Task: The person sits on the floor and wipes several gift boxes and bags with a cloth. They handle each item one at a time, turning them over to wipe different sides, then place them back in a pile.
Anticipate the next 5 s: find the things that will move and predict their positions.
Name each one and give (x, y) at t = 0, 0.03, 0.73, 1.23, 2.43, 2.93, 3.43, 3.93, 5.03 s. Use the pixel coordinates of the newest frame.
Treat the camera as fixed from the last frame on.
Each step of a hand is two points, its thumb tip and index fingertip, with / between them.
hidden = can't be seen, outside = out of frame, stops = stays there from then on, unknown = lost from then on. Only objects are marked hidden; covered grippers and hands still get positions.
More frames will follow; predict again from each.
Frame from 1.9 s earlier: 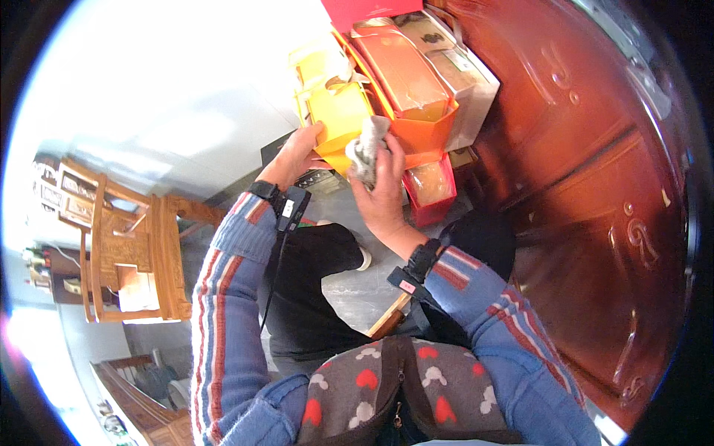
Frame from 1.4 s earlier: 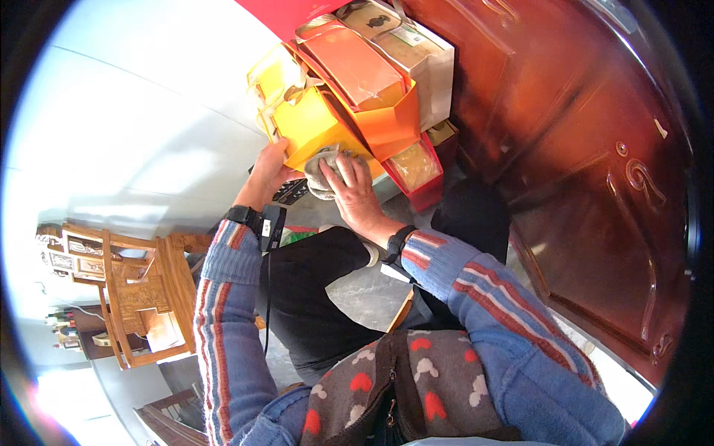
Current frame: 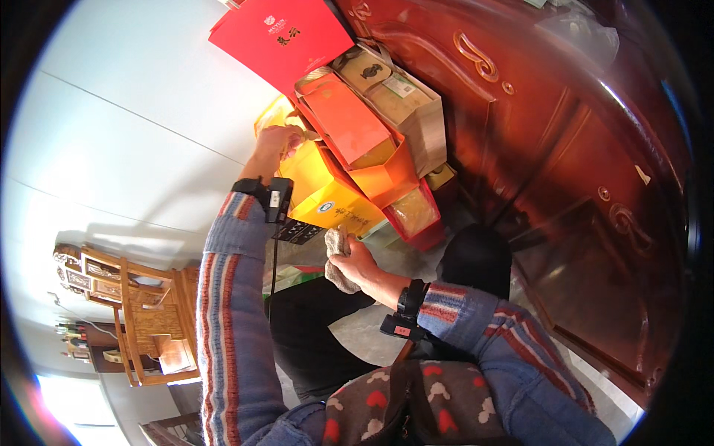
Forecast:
grey-white cleaning cloth: (338, 259) (338, 259) (334, 257) (337, 257) (336, 262) (333, 262) (333, 257) (335, 254) (325, 353)
yellow gift bag with box inside: (315, 178) (315, 178) (315, 178) (315, 178) (315, 178) (315, 178) (312, 175) (313, 181) (296, 279)
left hand: (294, 126)/(300, 134) (289, 125)/(298, 131) (246, 114)/(251, 112) (238, 121)/(238, 114) (322, 137)/(318, 138) (327, 151)/(326, 138) (291, 134)/(281, 144) (255, 137)/(245, 147) (221, 270)/(227, 275)
right hand: (329, 257)/(335, 240) (329, 257)/(334, 240) (326, 255)/(332, 240) (328, 256)/(333, 241) (326, 261)/(332, 247) (325, 262)/(329, 247) (326, 259)/(330, 242) (328, 251)/(332, 240) (334, 361)/(325, 355)

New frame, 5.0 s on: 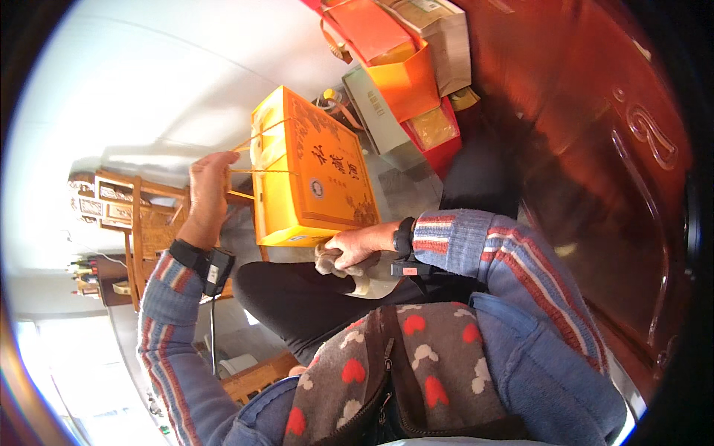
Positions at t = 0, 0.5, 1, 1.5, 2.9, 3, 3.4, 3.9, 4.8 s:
grey-white cleaning cloth: (329, 261) (382, 239) (398, 239) (409, 179) (378, 176) (366, 157) (371, 177) (331, 145) (405, 217)
yellow gift bag with box inside: (308, 171) (318, 197) (330, 196) (344, 194) (345, 194) (349, 190) (343, 193) stops
left hand: (232, 153)/(237, 159) (302, 191)/(297, 205) (318, 198)/(307, 210) (338, 208)/(332, 215) (344, 196)/(319, 194) (350, 193)/(326, 187) (337, 197)/(324, 193) (336, 198)/(323, 196) (343, 196)/(321, 192)
right hand: (338, 269)/(329, 263) (391, 249)/(379, 240) (405, 247)/(401, 242) (405, 184)/(408, 177) (374, 186)/(372, 175) (363, 166)/(362, 154) (366, 180)/(363, 172) (337, 151)/(333, 141) (386, 208)/(381, 211)

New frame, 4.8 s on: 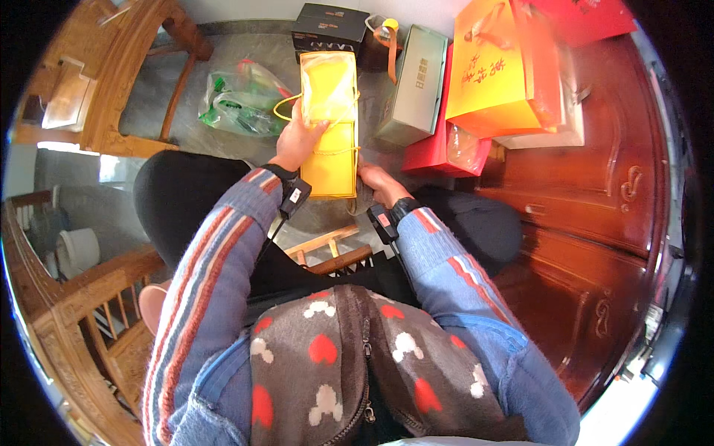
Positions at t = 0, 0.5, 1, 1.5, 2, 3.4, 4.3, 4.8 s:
grey-white cleaning cloth: (361, 187) (357, 125) (253, 113) (309, 149) (309, 165) (282, 117) (413, 103) (413, 44)
yellow gift bag with box inside: (330, 125) (310, 150) (319, 140) (329, 134) (323, 125) (325, 119) (419, 80) (419, 80)
left hand: (325, 122)/(300, 98) (295, 114)/(294, 108) (270, 118)/(265, 118) (319, 150)/(315, 141) (316, 165)/(311, 161) (288, 108)/(295, 112) (405, 102)/(411, 100) (409, 53)/(418, 48)
right hand: (351, 166)/(340, 163) (359, 113)/(363, 92) (347, 116)/(375, 84) (342, 151)/(369, 123) (338, 144)/(362, 115) (330, 142)/(360, 115) (419, 107)/(428, 89) (420, 111)/(417, 97)

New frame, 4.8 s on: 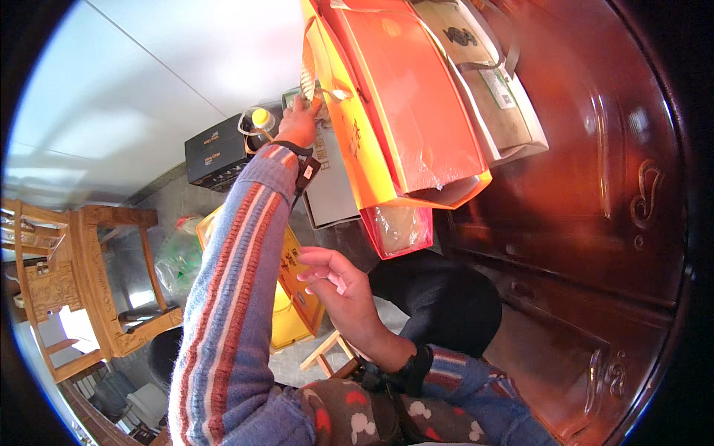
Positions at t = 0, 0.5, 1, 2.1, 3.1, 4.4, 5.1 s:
grey-white cleaning cloth: (308, 109) (341, 184) (300, 231) (312, 298) (283, 293) (293, 314) (276, 232)
yellow gift bag with box inside: (286, 279) (286, 279) (286, 279) (263, 301) (251, 286) (234, 269) (219, 228)
left hand: (310, 125)/(317, 109) (329, 201)/(343, 189) (302, 232)/(305, 206) (252, 297)/(261, 289) (235, 280)/(249, 282) (215, 237)/(226, 240) (243, 243)/(230, 235)
right hand: (309, 279)/(300, 259) (290, 298)/(279, 290) (306, 257)/(302, 244) (294, 281)/(299, 278) (263, 284)/(264, 273) (290, 287)/(282, 293) (277, 207)/(271, 213)

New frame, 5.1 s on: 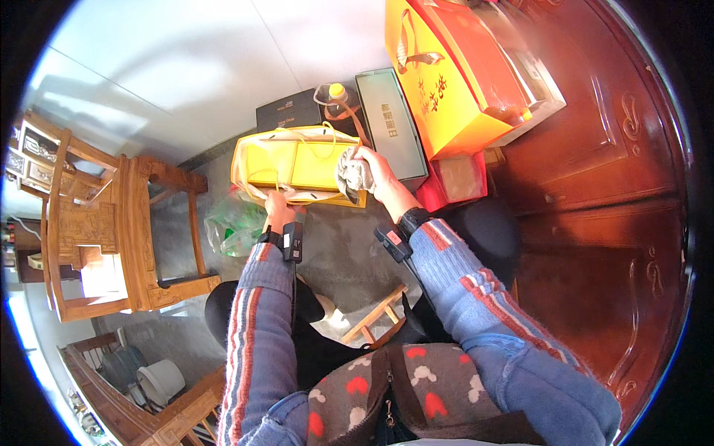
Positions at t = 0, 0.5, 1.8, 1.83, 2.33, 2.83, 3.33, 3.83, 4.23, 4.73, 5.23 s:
grey-white cleaning cloth: (353, 173) (351, 168) (426, 109) (423, 110) (385, 19) (401, 104) (441, 117) outside (436, 38) (383, 211) (382, 199)
yellow gift bag with box inside: (299, 166) (303, 167) (324, 150) stops
left hand: (303, 202)/(289, 194) (280, 178)/(294, 176) (433, 108)/(423, 92) (430, 106)/(419, 93) (389, 10)/(378, 10) (410, 106)/(403, 94) (451, 117)/(448, 100) outside (416, 29)/(410, 3) (378, 199)/(378, 178) (331, 196)/(318, 178)
right hand: (356, 151)/(351, 156) (352, 145)/(350, 157) (496, 136)/(512, 123) (496, 136)/(512, 124) (491, 137)/(514, 127) (489, 137)/(515, 129) (491, 128)/(515, 124) (485, 135)/(516, 133) (499, 143)/(530, 136) (371, 227)/(375, 169) (379, 189)/(381, 178)

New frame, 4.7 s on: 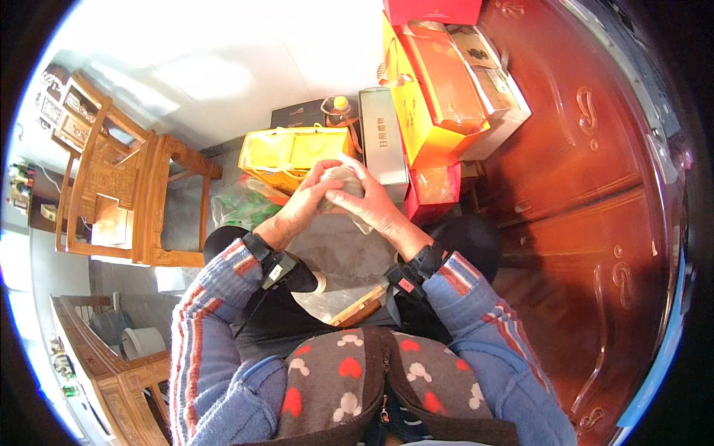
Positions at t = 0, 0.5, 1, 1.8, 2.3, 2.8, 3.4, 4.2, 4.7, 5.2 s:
grey-white cleaning cloth: (343, 190) (354, 188) (355, 179) (357, 176) (362, 169) (335, 149) (354, 131) (387, 155) (336, 133) (319, 188)
red gift bag with open box inside: (433, 10) (433, 10) (433, 10) outside outside (320, 148) (285, 184) (289, 172) (274, 148) (255, 160)
left hand: (337, 177)/(344, 164) (313, 183)/(306, 168) (378, 64)/(369, 43) outside outside (295, 152)/(261, 135) (240, 178)/(224, 159) (223, 148)/(215, 123) (220, 128)/(229, 123) (183, 121)/(195, 112)
right hand: (327, 197)/(341, 156) (351, 179)/(356, 172) (356, 158)/(361, 155) (355, 161)/(359, 152) (362, 154)/(366, 148) (330, 168)/(349, 129) (342, 135)/(358, 114) (357, 156)/(370, 131) (319, 151)/(341, 114) (309, 164)/(302, 161)

